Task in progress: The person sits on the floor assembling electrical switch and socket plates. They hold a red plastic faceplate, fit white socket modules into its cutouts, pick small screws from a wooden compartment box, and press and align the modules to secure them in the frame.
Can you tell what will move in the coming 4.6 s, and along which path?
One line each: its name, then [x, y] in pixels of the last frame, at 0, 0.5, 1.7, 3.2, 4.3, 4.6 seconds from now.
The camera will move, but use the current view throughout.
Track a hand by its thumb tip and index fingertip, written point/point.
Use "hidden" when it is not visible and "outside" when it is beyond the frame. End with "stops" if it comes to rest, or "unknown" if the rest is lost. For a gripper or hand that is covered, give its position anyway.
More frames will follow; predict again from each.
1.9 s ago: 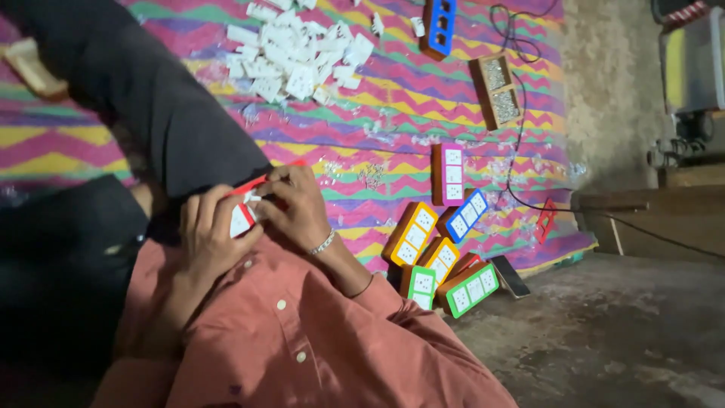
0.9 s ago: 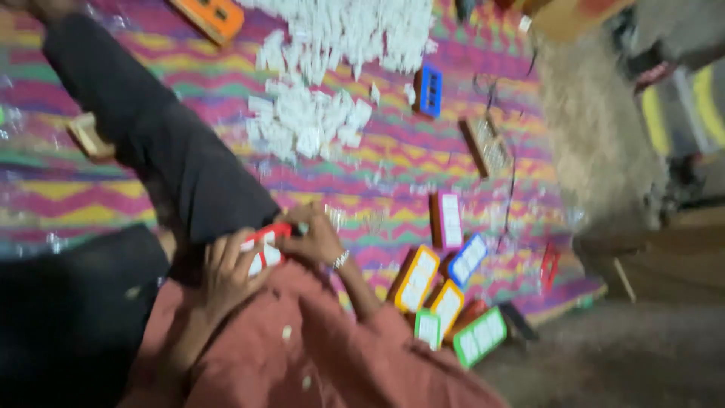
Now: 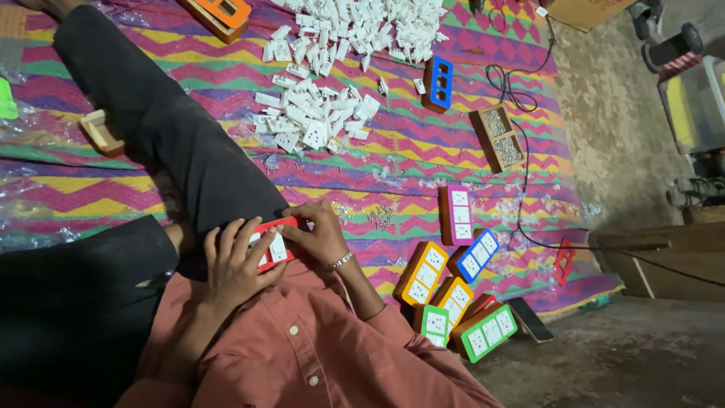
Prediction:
red plastic faceplate with white modules: [275, 240] [275, 240] [212, 198] [260, 211] stops
left hand: [281, 260]/[272, 230] [280, 257]/[257, 228] [196, 226]/[234, 204] [234, 228]/[268, 217] [246, 222]/[269, 217] [245, 222]/[265, 213]
right hand: [281, 234]/[286, 214] [308, 211]/[303, 196] [342, 217]/[341, 214] [324, 211]/[326, 213] [281, 215]/[283, 215] [276, 220]/[278, 215]

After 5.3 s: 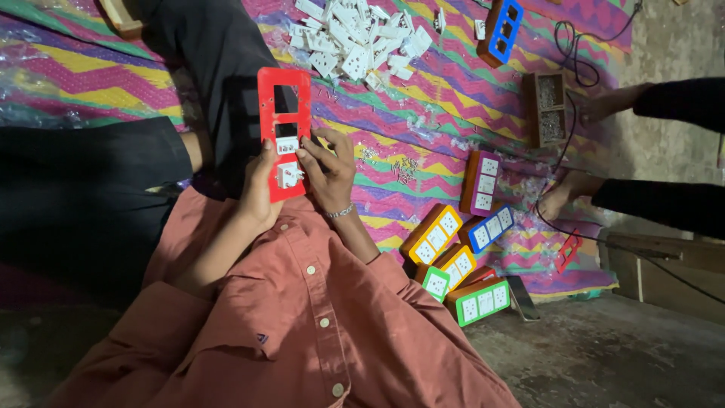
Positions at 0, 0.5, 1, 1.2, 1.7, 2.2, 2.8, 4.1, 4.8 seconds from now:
red plastic faceplate with white modules: [285, 133] [282, 131] [281, 130] [277, 129] [277, 131] [270, 129] [268, 129] [271, 134] [287, 136]
left hand: [263, 144]/[293, 137] [257, 141]/[287, 131] [254, 139]/[288, 130] [253, 140]/[288, 130] [253, 145]/[282, 131] [241, 142]/[281, 129] [236, 141]/[284, 132] [245, 148]/[286, 142] [268, 153]/[291, 147]
right hand: [300, 153]/[304, 139] [302, 160]/[301, 138] [311, 163]/[305, 133] [312, 162]/[298, 136] [311, 164]/[292, 127] [322, 160]/[291, 134] [333, 152]/[297, 137] [335, 140]/[299, 130] [325, 160]/[309, 152]

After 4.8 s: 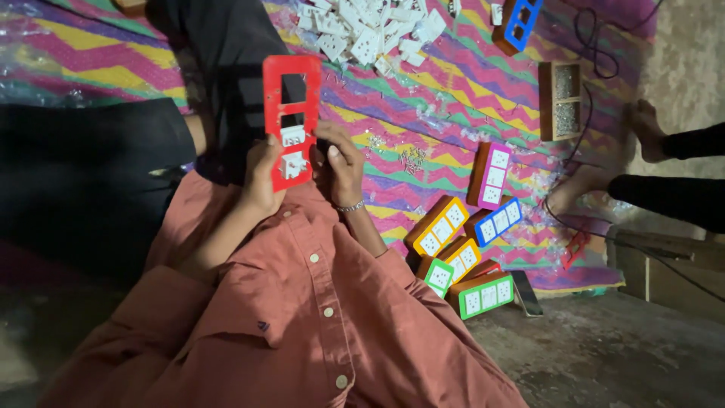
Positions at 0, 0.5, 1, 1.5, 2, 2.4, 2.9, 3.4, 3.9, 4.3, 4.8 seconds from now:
red plastic faceplate with white modules: [292, 120] [319, 126] [323, 130] [322, 126] [323, 132] [327, 130] [327, 125] [309, 118] [286, 117] [281, 126] [310, 143]
left hand: [272, 137]/[296, 132] [307, 159]/[311, 142] [311, 164]/[314, 146] [309, 163]/[310, 143] [314, 164]/[316, 145] [315, 164]/[317, 143] [316, 159]/[317, 143] [298, 148]/[306, 136] [263, 132]/[295, 126] [256, 137]/[297, 126] [312, 174]/[301, 121]
right hand: [331, 146]/[314, 137] [322, 153]/[324, 142] [328, 147]/[323, 153] [327, 154]/[324, 143] [328, 157]/[328, 144] [331, 159]/[331, 150] [326, 155]/[326, 141] [312, 160]/[316, 157] [357, 147]/[361, 144] [355, 151]/[368, 130] [401, 152]/[414, 147]

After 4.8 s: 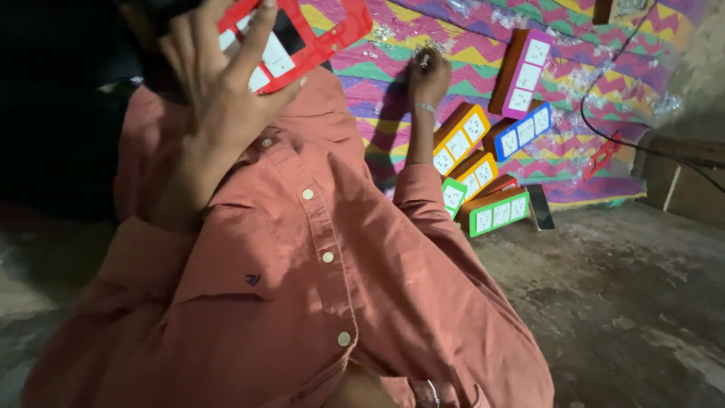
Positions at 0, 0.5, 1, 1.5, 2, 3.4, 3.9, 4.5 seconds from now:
red plastic faceplate with white modules: [289, 37] [289, 36] [298, 35] [300, 32] [287, 33] [268, 5] [298, 19] [308, 26]
left hand: [298, 82]/[270, 2] [277, 76]/[269, 30] [282, 77]/[278, 34] [291, 73]/[285, 28] [283, 91]/[282, 57] [225, 49]/[243, 15] [260, 60]/[268, 22] [253, 49]/[276, 22]
right hand: [413, 45]/[429, 37] [431, 36]/[432, 44] [315, 72]/[313, 68] [298, 71]/[299, 62] [286, 60]/[312, 56] [380, 30]/[385, 28] stops

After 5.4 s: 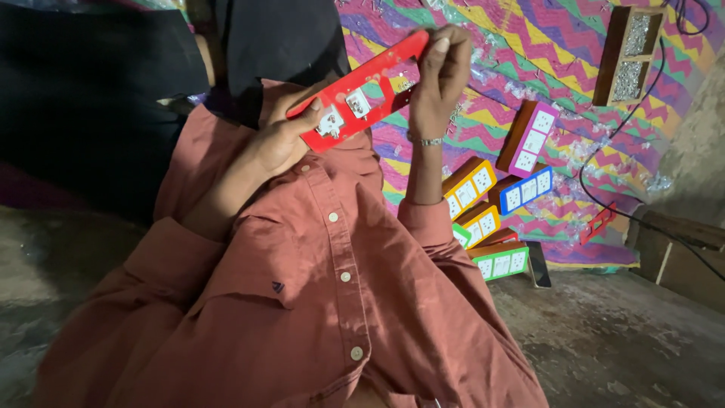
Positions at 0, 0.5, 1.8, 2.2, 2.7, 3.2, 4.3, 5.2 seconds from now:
red plastic faceplate with white modules: [365, 93] [359, 95] [362, 116] [359, 123] [336, 117] [332, 118] [356, 184] [349, 201]
left hand: [321, 101]/[341, 85] [315, 105]/[334, 85] [311, 96]/[325, 96] [314, 103]/[329, 107] [294, 96]/[314, 98] [289, 97]/[304, 96] [333, 187]/[346, 181] [325, 217]/[334, 212]
right hand: [444, 41]/[435, 44] [430, 43]/[419, 45] [407, 86]/[395, 76] [355, 103]/[345, 111] [404, 115]/[402, 120] [464, 124]/[464, 127] [400, 108]/[399, 113] [359, 209]/[357, 201]

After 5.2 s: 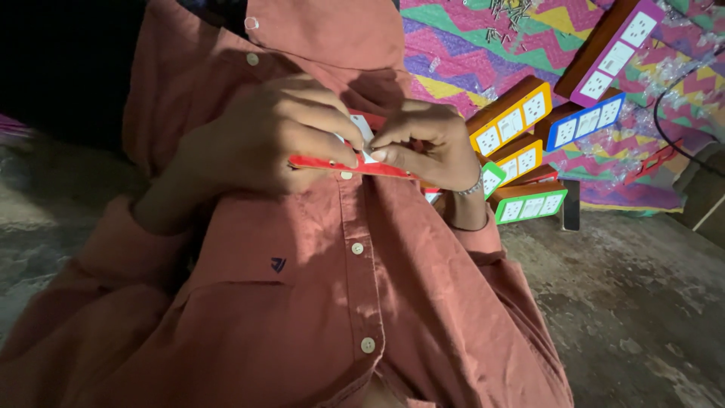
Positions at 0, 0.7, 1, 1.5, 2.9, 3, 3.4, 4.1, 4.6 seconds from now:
red plastic faceplate with white modules: [368, 147] [369, 146] [367, 143] [367, 145] [378, 84] [380, 84] stops
left hand: [337, 169]/[348, 166] [328, 156]/[354, 151] [340, 159]/[365, 146] [338, 163]/[368, 149] [362, 55]/[350, 47] [362, 54]/[350, 48] [363, 53]/[353, 50] stops
right hand: [380, 155]/[378, 145] [378, 145]/[382, 143] [381, 139]/[386, 139] [374, 148]/[374, 142] [400, 72]/[394, 64] [395, 67]/[403, 67] [398, 57]/[389, 57] [396, 48]/[385, 55] [437, 80]/[392, 66]

